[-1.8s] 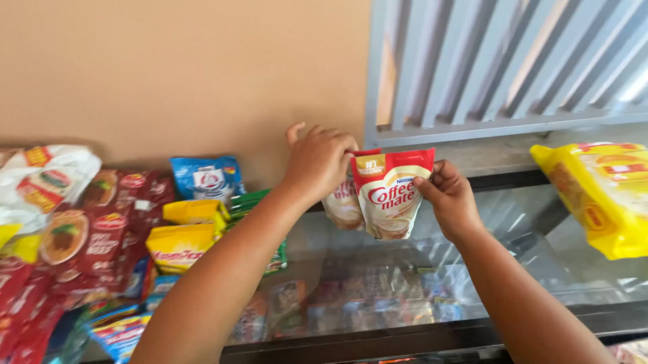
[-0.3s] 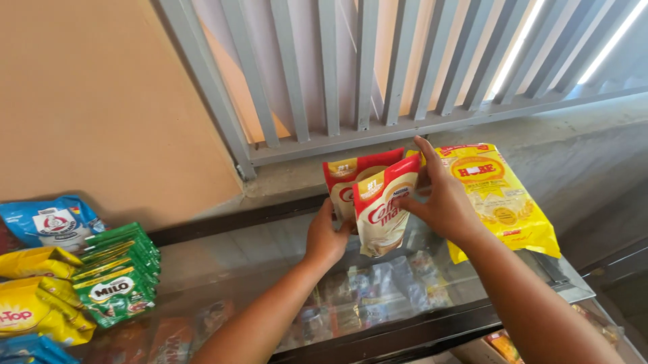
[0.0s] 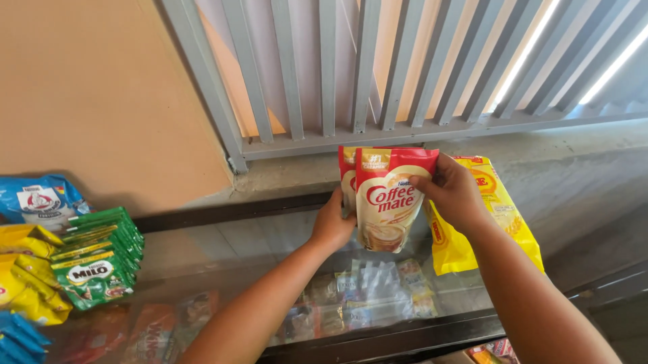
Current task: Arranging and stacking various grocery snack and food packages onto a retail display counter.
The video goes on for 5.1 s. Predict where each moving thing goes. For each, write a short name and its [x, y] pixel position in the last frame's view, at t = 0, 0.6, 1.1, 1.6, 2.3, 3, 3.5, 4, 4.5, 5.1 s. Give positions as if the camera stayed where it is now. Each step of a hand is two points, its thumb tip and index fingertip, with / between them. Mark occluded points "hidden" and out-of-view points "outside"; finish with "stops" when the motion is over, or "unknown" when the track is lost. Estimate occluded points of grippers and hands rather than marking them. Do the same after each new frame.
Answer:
red and cream Coffee-mate pouches: [387, 198] [407, 185] [414, 183] [395, 180] [376, 183] [394, 183] [393, 175] [392, 171] [398, 173] [359, 179]
large yellow Hobe noodle pack: [484, 220] [484, 220] [484, 220] [484, 220] [484, 220] [484, 220] [484, 220] [450, 209] [462, 214] [363, 231]
left hand: [357, 211]/[349, 190] [392, 230]/[353, 170] [406, 219]/[367, 165] [363, 176]/[367, 168] [335, 186]/[343, 172] [363, 185]/[369, 175] [381, 205]/[362, 162] [390, 207]/[358, 167] [393, 207]/[369, 170] [313, 228]/[287, 190]
right hand: [410, 180]/[411, 165] [430, 162]/[432, 149] [435, 178]/[431, 162] [420, 169]/[415, 167] [405, 164]/[408, 153] [415, 172]/[419, 163] [416, 175]/[424, 163] [423, 218]/[435, 174] [444, 224]/[443, 180] [361, 209]/[368, 182]

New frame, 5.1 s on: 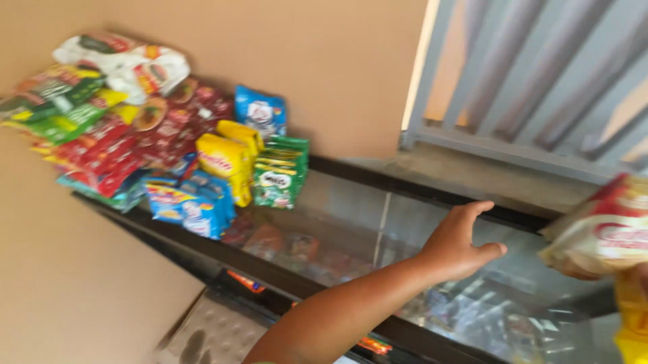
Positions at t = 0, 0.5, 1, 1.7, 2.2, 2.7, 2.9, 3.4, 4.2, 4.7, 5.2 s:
stack of green Milo sachets: [280, 172] [280, 172] [279, 172] [279, 184] [299, 218] [311, 226] [323, 231] [362, 249] [558, 312] outside outside
left hand: [503, 251]/[482, 198] [274, 222]/[261, 190] [257, 234]/[243, 193] [262, 229]/[248, 193] [284, 244]/[276, 182] [293, 245]/[305, 181] [308, 248]/[311, 185] [345, 269]/[345, 197] [540, 336]/[536, 245] [635, 351]/[621, 257] outside/[632, 262]
right hand: [567, 257]/[592, 231] [298, 233]/[312, 200] [272, 184]/[317, 151] [271, 187]/[304, 151] [292, 225]/[327, 185] [297, 259]/[333, 197] [305, 264]/[344, 201] [350, 285]/[397, 221] [572, 363]/[615, 309] outside outside

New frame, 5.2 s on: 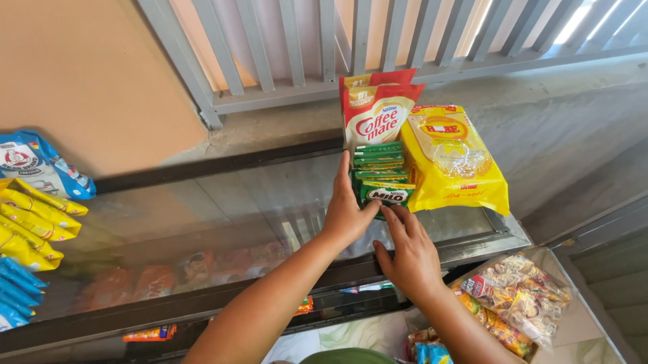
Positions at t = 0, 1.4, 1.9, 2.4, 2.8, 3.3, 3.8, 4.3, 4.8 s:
stack of green Milo sachets: [382, 177] [390, 170] stops
bundle of small blue Bear Brand sachets: [16, 293] [16, 293] [16, 293] [16, 293] outside [16, 287] [83, 272] [177, 262] [334, 235]
left hand: [379, 202]/[343, 153] [382, 196]/[345, 159] [255, 220]/[242, 188] outside outside outside [12, 309]/outside [137, 298]/[128, 232] [309, 275]/[283, 212]
right hand: [378, 243]/[385, 207] [380, 234]/[381, 201] [270, 249]/[262, 222] [71, 311]/[57, 278] outside outside [39, 303]/[56, 256] [156, 297]/[163, 247] [331, 263]/[351, 221]

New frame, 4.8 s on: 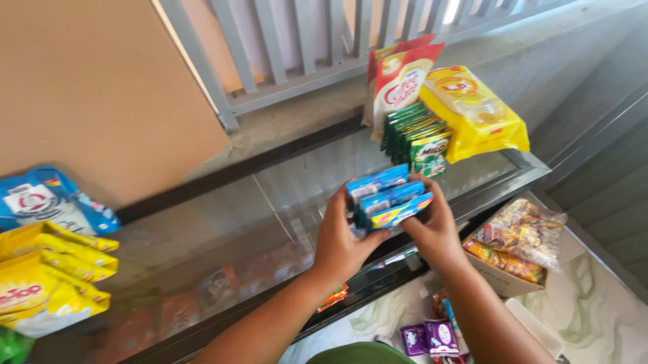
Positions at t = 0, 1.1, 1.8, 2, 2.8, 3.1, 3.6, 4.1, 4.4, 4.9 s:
bundle of small blue Bear Brand sachets: [388, 199] [446, 170] [447, 165] [447, 165] [456, 180] stops
strip of yellow Krem-Top sachets: [49, 277] [49, 277] [49, 277] [49, 277] [49, 277] [49, 277] [49, 277] [49, 277] [60, 264] [63, 265]
left hand: [387, 233]/[350, 182] [457, 192]/[410, 147] [458, 192]/[401, 154] [452, 191]/[405, 154] [454, 195]/[409, 157] [420, 202]/[383, 166] [208, 278]/[173, 255] outside [32, 362]/outside outside
right hand: [399, 220]/[407, 179] [473, 185]/[499, 147] [472, 184]/[491, 144] [471, 185]/[495, 146] [486, 191]/[519, 152] [448, 206]/[460, 179] [234, 277]/[214, 255] [50, 338]/[53, 264] [22, 329]/[32, 238] [18, 323]/[26, 242]

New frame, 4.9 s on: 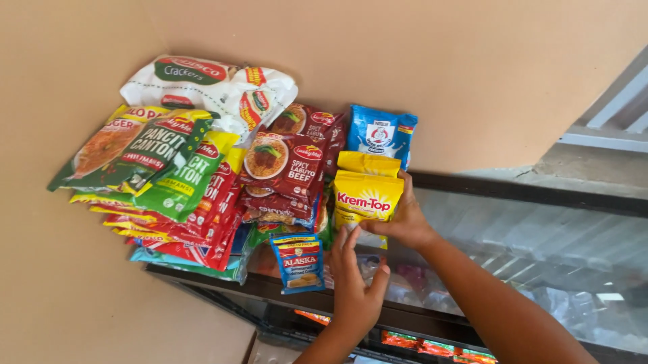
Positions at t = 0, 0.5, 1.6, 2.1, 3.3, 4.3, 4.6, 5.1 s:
strip of yellow Krem-Top sachets: [367, 195] [442, 217] [596, 256] [522, 233] [625, 300] [603, 297] [610, 302] [627, 279]
left hand: [385, 267]/[355, 229] [417, 269]/[410, 233] [631, 321]/[600, 231] [558, 298]/[532, 236] outside outside outside outside
right hand: [366, 225]/[392, 170] [445, 245]/[474, 187] outside [572, 291]/[579, 255] outside outside outside outside

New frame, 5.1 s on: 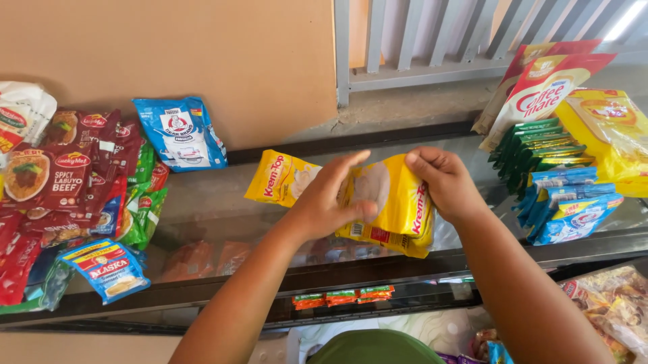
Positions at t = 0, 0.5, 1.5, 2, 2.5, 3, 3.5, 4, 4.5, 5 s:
strip of yellow Krem-Top sachets: [380, 202] [363, 185] [392, 118] [434, 106] [429, 135] [383, 167] [405, 168] [470, 156] [420, 175] [428, 165]
left hand: [373, 208]/[365, 153] [341, 168]/[346, 148] [350, 153]/[349, 155] [357, 207]/[350, 175] [298, 129]/[301, 120] [348, 131]/[362, 109] [347, 155]/[357, 81] [336, 180]/[325, 158] [342, 140]/[378, 127] [425, 217]/[419, 131]
right hand: [406, 161]/[400, 173] [390, 133]/[376, 127] [442, 98]/[452, 54] [504, 65]/[533, 33] [566, 59]/[532, 22] [417, 141]/[404, 109] [441, 134]/[412, 125] [475, 136]/[438, 123] [468, 171]/[433, 163] [451, 171]/[445, 144]

